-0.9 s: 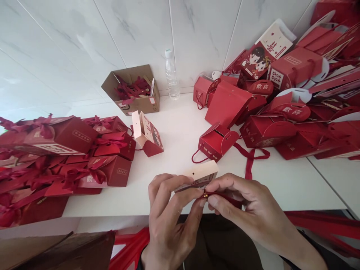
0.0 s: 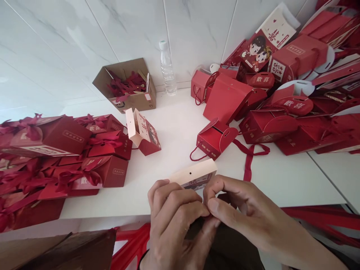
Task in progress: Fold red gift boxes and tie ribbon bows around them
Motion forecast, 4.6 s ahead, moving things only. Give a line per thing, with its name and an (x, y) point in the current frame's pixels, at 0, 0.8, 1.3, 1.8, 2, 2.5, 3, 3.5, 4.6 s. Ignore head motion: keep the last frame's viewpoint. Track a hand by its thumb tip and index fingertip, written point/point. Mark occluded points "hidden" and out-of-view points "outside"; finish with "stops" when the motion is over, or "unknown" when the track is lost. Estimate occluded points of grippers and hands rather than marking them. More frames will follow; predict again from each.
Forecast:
dark red ribbon strap with gold stud: (212, 213) (219, 216) (231, 219) (240, 198) (237, 194) (224, 194) (225, 195) (250, 227) (242, 207)
left hand: (209, 210)/(211, 215) (208, 218)/(202, 217) (204, 218)/(207, 217) (184, 183)/(183, 173) (185, 183)/(185, 177) (184, 180)/(185, 173) (184, 180)/(185, 177) (204, 213)/(213, 209) (205, 213)/(212, 207)
right hand: (206, 202)/(211, 212) (215, 227)/(210, 221) (212, 219)/(211, 219) (218, 192)/(221, 198) (217, 187)/(218, 191) (207, 191)/(209, 194) (209, 189)/(209, 191) (229, 200)/(228, 206) (221, 202)/(219, 207)

